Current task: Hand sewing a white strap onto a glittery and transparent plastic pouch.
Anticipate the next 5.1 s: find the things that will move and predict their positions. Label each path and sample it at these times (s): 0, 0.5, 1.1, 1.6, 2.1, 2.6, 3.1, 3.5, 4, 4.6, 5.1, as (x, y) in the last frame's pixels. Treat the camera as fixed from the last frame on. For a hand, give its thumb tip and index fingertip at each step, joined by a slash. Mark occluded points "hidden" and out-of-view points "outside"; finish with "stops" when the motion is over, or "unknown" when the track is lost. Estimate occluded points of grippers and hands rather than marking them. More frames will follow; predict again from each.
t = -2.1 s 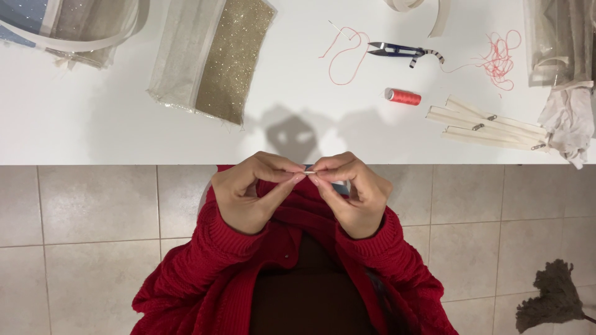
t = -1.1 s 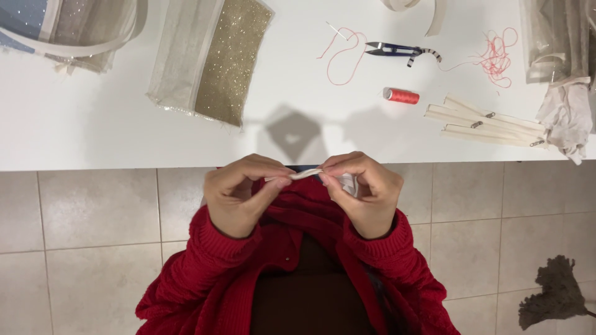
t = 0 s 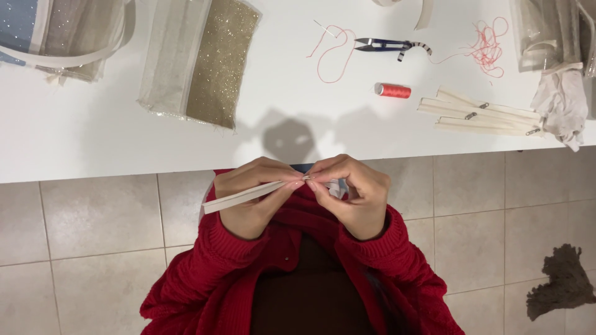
white strap: (275, 186) (269, 175) (266, 172) (261, 168) (275, 197) (318, 162) (225, 85) (158, 81) stops
gold glitter and clear plastic pouch: (199, 60) (199, 60) (199, 60) (199, 60) (199, 60) (197, 54) (105, 38) (145, 94) (236, 198) (265, 210) (267, 223)
left hand: (300, 179)/(297, 182) (287, 176)/(279, 172) (264, 169)/(257, 172) (219, 164)/(212, 164) (255, 192)/(252, 189) (187, 108)/(202, 110) (103, 71)/(97, 85) (137, 122)/(129, 131) (212, 194)/(190, 185) (260, 227)/(274, 218) (261, 238)/(285, 203)
right hand: (306, 179)/(314, 179) (323, 174)/(330, 174) (339, 171)/(346, 172) (372, 169)/(378, 167) (380, 192)/(368, 177) (329, 145)/(306, 141) (231, 114)/(195, 164) (256, 133)/(240, 116) (268, 181)/(282, 182) (279, 194)/(279, 185) (299, 133)/(293, 125)

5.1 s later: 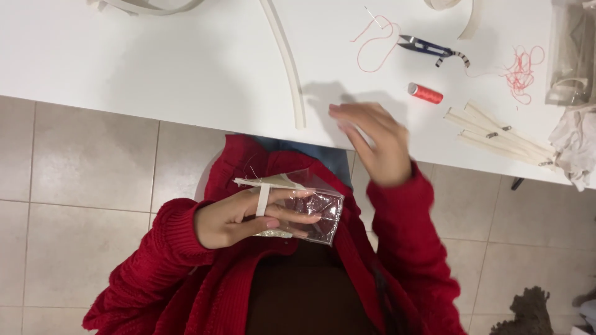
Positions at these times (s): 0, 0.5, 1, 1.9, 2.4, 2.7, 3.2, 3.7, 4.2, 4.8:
white strap: (282, 47) (298, 60) (344, 92) (285, 188) (285, 196) (313, 191) (318, 192) (318, 196) (318, 194) (322, 190)
gold glitter and clear plastic pouch: (296, 209) (291, 200) (285, 201) (272, 187) (281, 200) (312, 206) (318, 206) (315, 208) (316, 208) (311, 205)
left hand: (279, 223)/(311, 194) (274, 219)/(307, 189) (275, 235)/(301, 208) (302, 204)/(310, 198) (316, 215)/(316, 211) (296, 192)/(291, 171) (309, 193)/(311, 193) (313, 199)/(314, 197) (317, 199)/(317, 196) (317, 193)/(319, 189)
right hand: (338, 128)/(333, 119) (335, 130)/(344, 114) (282, 74)/(274, 49) (299, 188)/(291, 187) (304, 189)/(301, 189) (325, 187)/(324, 187) (326, 189)/(325, 186) (322, 193)/(322, 188) (320, 190)/(321, 188) (325, 187)/(323, 190)

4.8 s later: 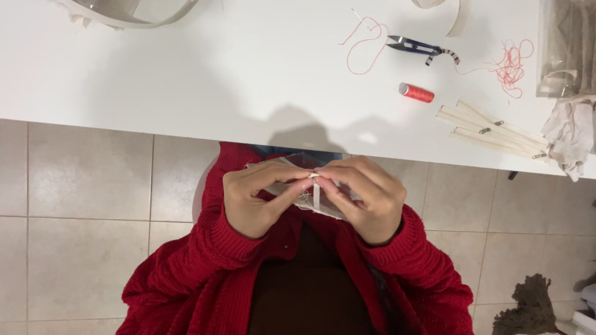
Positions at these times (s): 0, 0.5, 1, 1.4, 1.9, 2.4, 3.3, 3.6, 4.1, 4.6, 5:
white strap: (315, 175) (354, 195) (355, 198) (355, 196) (355, 199) (356, 196) (359, 203) (372, 210) (373, 215) (370, 214) (357, 211)
gold glitter and clear plastic pouch: (305, 191) (331, 200) (335, 204) (334, 198) (333, 198) (335, 197) (323, 192) (320, 185) stops
needle with red thread: (361, 20) (361, 20) (361, 20) (361, 20) (374, 44) (321, 73) (339, 124) (345, 130) (340, 157) (338, 161) (337, 164)
right hand: (319, 173)/(317, 176) (395, 46)/(400, 45) (417, 57)/(407, 59) (542, 139)/(533, 142) (353, 72)/(376, 38) (334, 87)/(331, 74) (318, 159)/(312, 153) (348, 158)/(338, 158) (346, 160)/(341, 170) (339, 163)/(338, 173) (334, 165)/(333, 175)

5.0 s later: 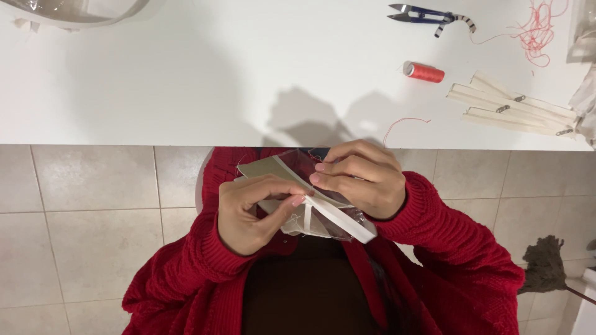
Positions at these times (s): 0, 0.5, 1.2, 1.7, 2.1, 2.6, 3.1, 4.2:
white strap: (346, 222) (340, 224) (340, 224) (351, 246) (332, 201) (340, 202) (319, 195) (347, 187)
gold glitter and clear plastic pouch: (303, 195) (301, 195) (300, 195) (298, 200) (305, 200) (311, 197) (308, 193) (319, 187)
needle with red thread: (311, 189) (312, 190) (313, 187) (348, 240) (362, 263) (374, 281) (352, 262) (367, 248)
left hand: (303, 196)/(304, 195) (302, 197)/(305, 198) (302, 195)/(303, 198) (304, 201)/(302, 199) (288, 192)/(286, 189) (294, 193)/(290, 193) (307, 197)/(302, 195) (311, 189)/(307, 188)
right hand: (318, 174)/(320, 183) (315, 174)/(322, 186) (321, 173)/(324, 182) (304, 207)/(302, 205) outside (469, 283)/(466, 280) (322, 201)/(331, 188) (367, 211)/(345, 200)

